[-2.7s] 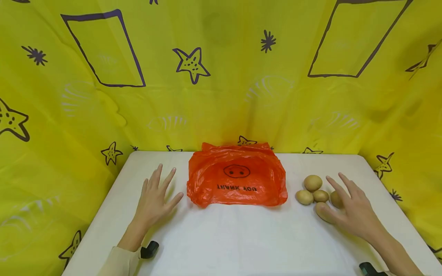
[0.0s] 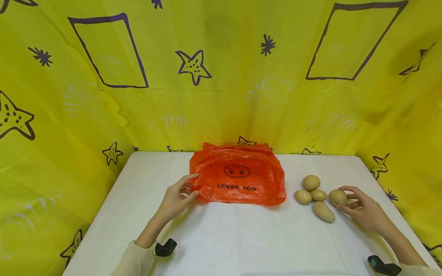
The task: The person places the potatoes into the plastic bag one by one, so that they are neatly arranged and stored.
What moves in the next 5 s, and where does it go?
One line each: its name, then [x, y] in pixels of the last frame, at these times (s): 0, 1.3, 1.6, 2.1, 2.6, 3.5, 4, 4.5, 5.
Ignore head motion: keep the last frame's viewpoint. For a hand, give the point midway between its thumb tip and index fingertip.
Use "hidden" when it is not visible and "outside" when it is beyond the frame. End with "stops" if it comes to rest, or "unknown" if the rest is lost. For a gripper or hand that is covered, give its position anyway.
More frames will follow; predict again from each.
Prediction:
round yellow potato: [338, 198] [341, 189] [339, 186] [332, 184] [318, 180] [286, 181] [265, 183] [243, 183] [233, 182]
right hand: [343, 200] [346, 190] [344, 188] [337, 185] [323, 180] [291, 183] [269, 185] [246, 185] [235, 183]

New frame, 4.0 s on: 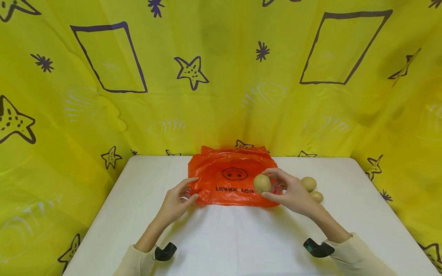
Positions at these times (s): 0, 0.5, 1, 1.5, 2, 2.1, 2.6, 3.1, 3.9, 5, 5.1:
round yellow potato: [262, 184] [241, 185] [230, 184] [221, 180] stops
right hand: [266, 186] [243, 187] [233, 185] [223, 180] [222, 177] [222, 178] [223, 178] [222, 179] [223, 179] [228, 189] [229, 190]

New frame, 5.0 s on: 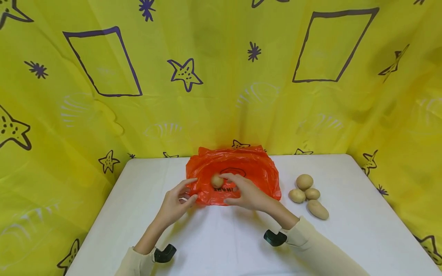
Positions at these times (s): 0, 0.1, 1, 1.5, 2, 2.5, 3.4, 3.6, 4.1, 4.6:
right hand: [225, 189] [226, 190] [253, 180] [275, 176] [299, 172] [309, 174] [305, 179] stops

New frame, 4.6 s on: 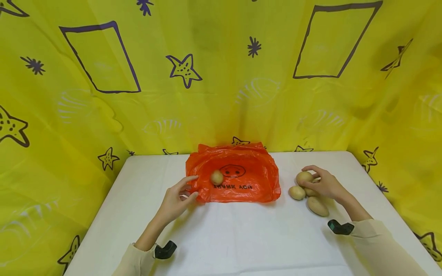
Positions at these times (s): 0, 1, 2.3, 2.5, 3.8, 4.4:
round yellow potato: [305, 179] [308, 173] [306, 174] [305, 175] [284, 180] [263, 183]
right hand: [304, 177] [309, 172] [309, 175] [308, 176] [287, 181] [266, 185]

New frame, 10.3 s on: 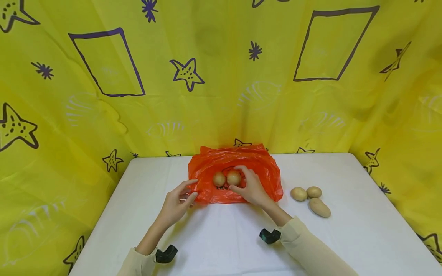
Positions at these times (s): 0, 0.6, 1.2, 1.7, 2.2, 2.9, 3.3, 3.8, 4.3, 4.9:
right hand: [235, 178] [237, 184] [247, 185] [261, 186] [288, 188] [316, 195] [321, 202] [322, 209] stops

